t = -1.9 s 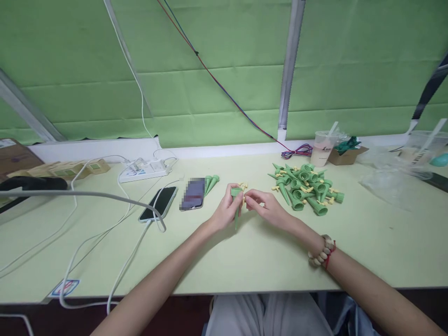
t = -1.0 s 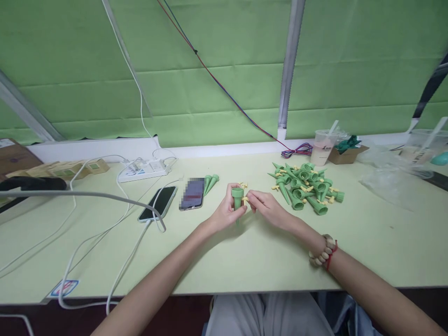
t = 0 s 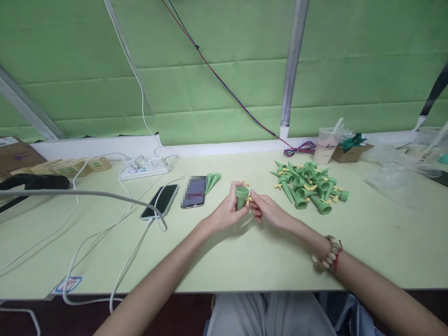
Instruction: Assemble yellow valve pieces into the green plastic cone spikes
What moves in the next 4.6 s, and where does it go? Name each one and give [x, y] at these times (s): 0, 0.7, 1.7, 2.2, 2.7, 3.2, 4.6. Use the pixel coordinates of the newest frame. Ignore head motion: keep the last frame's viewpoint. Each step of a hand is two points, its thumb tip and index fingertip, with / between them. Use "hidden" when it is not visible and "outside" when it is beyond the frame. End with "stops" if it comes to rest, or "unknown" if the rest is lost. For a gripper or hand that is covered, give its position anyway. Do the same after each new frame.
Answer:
green plastic cone spike: [242, 198] [239, 198] [250, 183] [254, 185] [250, 183] [283, 162] hidden
small yellow valve cap: [250, 199] [248, 194] [259, 185] [264, 189] [260, 186] hidden hidden
left hand: [251, 206]/[247, 190] [245, 191]/[243, 187] [250, 192]/[255, 197] [251, 195]/[255, 201] [249, 192]/[252, 201] [239, 188]/[242, 185] [226, 192]/[223, 188]
right hand: [250, 192]/[257, 208] [249, 195]/[248, 199] [259, 184]/[258, 193] [253, 191]/[252, 188] [251, 190]/[251, 184] [285, 164]/[291, 154] [271, 181]/[264, 177]

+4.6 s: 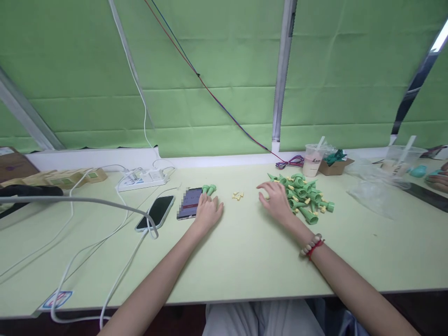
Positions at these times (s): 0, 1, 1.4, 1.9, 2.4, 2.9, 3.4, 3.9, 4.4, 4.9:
green plastic cone spike: [211, 191] [229, 204] [228, 198] [226, 199] [229, 195] [236, 193] [238, 200] [233, 200] [235, 198] [237, 198]
yellow valve stem: hidden hidden hidden hidden hidden [248, 207] [246, 192] [247, 193] [250, 190] [243, 194]
left hand: [222, 203]/[219, 200] [223, 204]/[228, 202] [232, 196]/[229, 198] [230, 198]/[231, 198] [232, 194]/[235, 200] [238, 201]/[237, 199] [247, 210]/[239, 197] [250, 214]/[234, 189] [246, 206]/[235, 187] [246, 207]/[238, 188]
right hand: [263, 193]/[258, 189] [239, 216]/[235, 199] [239, 215]/[235, 202] [240, 216]/[235, 204] [246, 206]/[240, 205] [248, 206]/[248, 207] [248, 195]/[247, 190] [249, 193]/[245, 190] [250, 190]/[250, 191] [246, 195]/[242, 194]

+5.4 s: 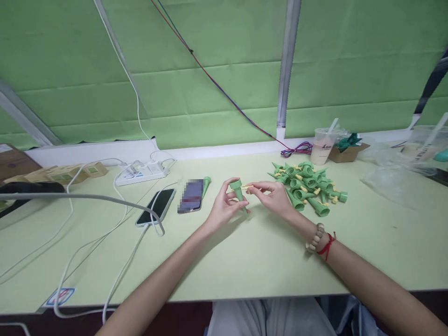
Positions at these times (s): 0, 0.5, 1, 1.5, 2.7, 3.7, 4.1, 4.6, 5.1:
yellow valve stem: [247, 187] [246, 187] [247, 188] [245, 190] [246, 189] [248, 197] [247, 190] [247, 194] [251, 195]
left hand: [249, 202]/[240, 180] [248, 200]/[237, 176] [248, 203]/[237, 176] [247, 203]/[240, 179] [246, 202]/[239, 179] [247, 204]/[247, 206] [247, 197]/[248, 202] [251, 205]/[246, 209] [250, 206]/[243, 211]
right hand: [249, 189]/[244, 189] [250, 187]/[245, 187] [250, 190]/[245, 192] [247, 189]/[242, 192] [247, 193]/[243, 186] [248, 186]/[251, 206] [248, 194]/[249, 194] [249, 195]/[253, 204] [249, 190]/[259, 200]

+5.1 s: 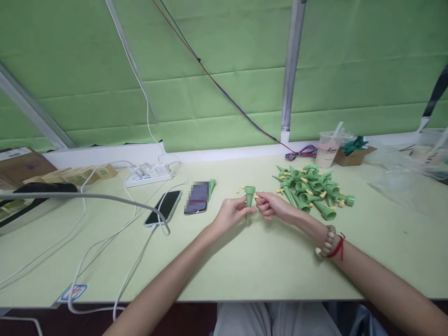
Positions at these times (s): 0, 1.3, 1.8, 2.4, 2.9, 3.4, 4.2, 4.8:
green plastic cone spike: [249, 197] [248, 194] [247, 192] [250, 194] [249, 194] [251, 197] [230, 185] [223, 183]
yellow valve stem: [256, 197] [253, 197] [255, 190] [256, 191] [254, 192] [255, 195] [235, 181] [228, 180]
left hand: [256, 208]/[249, 213] [251, 204]/[252, 207] [253, 199]/[256, 201] [255, 203]/[258, 202] [253, 201]/[258, 198] [256, 207]/[260, 204] [237, 188]/[232, 187] [233, 186]/[226, 187]
right hand: [254, 192]/[265, 202] [256, 192]/[256, 207] [257, 194]/[255, 191] [257, 193]/[258, 201] [256, 189]/[257, 199] [255, 193]/[261, 208] [256, 201]/[250, 192] [245, 196]/[240, 194]

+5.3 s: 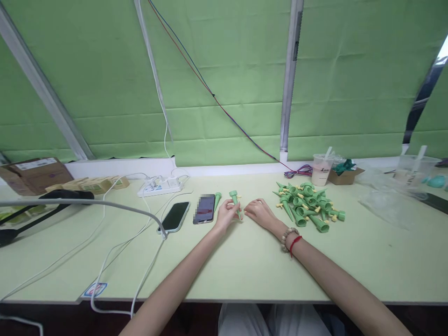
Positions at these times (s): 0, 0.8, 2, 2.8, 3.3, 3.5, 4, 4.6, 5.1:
green plastic cone spike: [234, 200] [295, 236] [238, 196] [237, 194] [241, 193] [244, 195] [243, 194] [251, 195] [249, 196]
yellow valve stem: [239, 197] hidden hidden [240, 191] [245, 191] [248, 193] [249, 193] [256, 198] [255, 198]
small yellow valve cap: [245, 212] [266, 193] [261, 193] [263, 191] [258, 194] [257, 194] [259, 193] [261, 200] [259, 199]
left hand: [244, 202]/[237, 203] [300, 247]/[301, 230] [244, 194]/[247, 202] [236, 189]/[242, 194] [241, 190]/[246, 195] [245, 192]/[249, 196] [245, 191]/[245, 197] [254, 199]/[253, 198] [252, 197]/[251, 200]
right hand: [246, 212]/[244, 214] [264, 191]/[261, 191] [260, 191]/[260, 196] [261, 190]/[262, 189] [258, 195]/[257, 194] [258, 195]/[257, 193] [259, 195]/[258, 192] [260, 192]/[258, 207] [258, 192]/[255, 205]

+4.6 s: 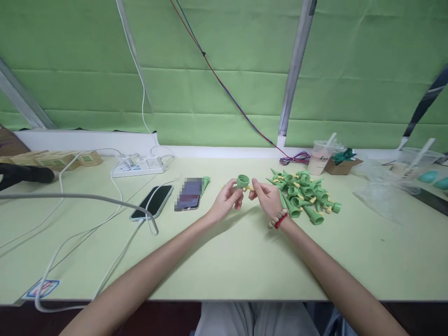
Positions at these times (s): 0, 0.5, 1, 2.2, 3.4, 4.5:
green plastic cone spike: [242, 184] [239, 185] [237, 184] [237, 186] [238, 192] [228, 186]
yellow valve stem: [247, 188] [246, 188] [244, 185] [243, 188] [243, 188] [232, 181]
small yellow valve cap: [252, 189] [251, 189] [248, 185] [246, 189] [246, 189] [236, 180]
left hand: [244, 188]/[244, 187] [242, 186]/[241, 189] [242, 186]/[241, 189] [245, 189]/[242, 191] [246, 192]/[246, 196] [235, 182]/[235, 184]
right hand: [252, 181]/[249, 197] [250, 181]/[245, 195] [249, 181]/[246, 188] [247, 183]/[247, 195] [247, 189]/[248, 197] [244, 194]/[240, 181]

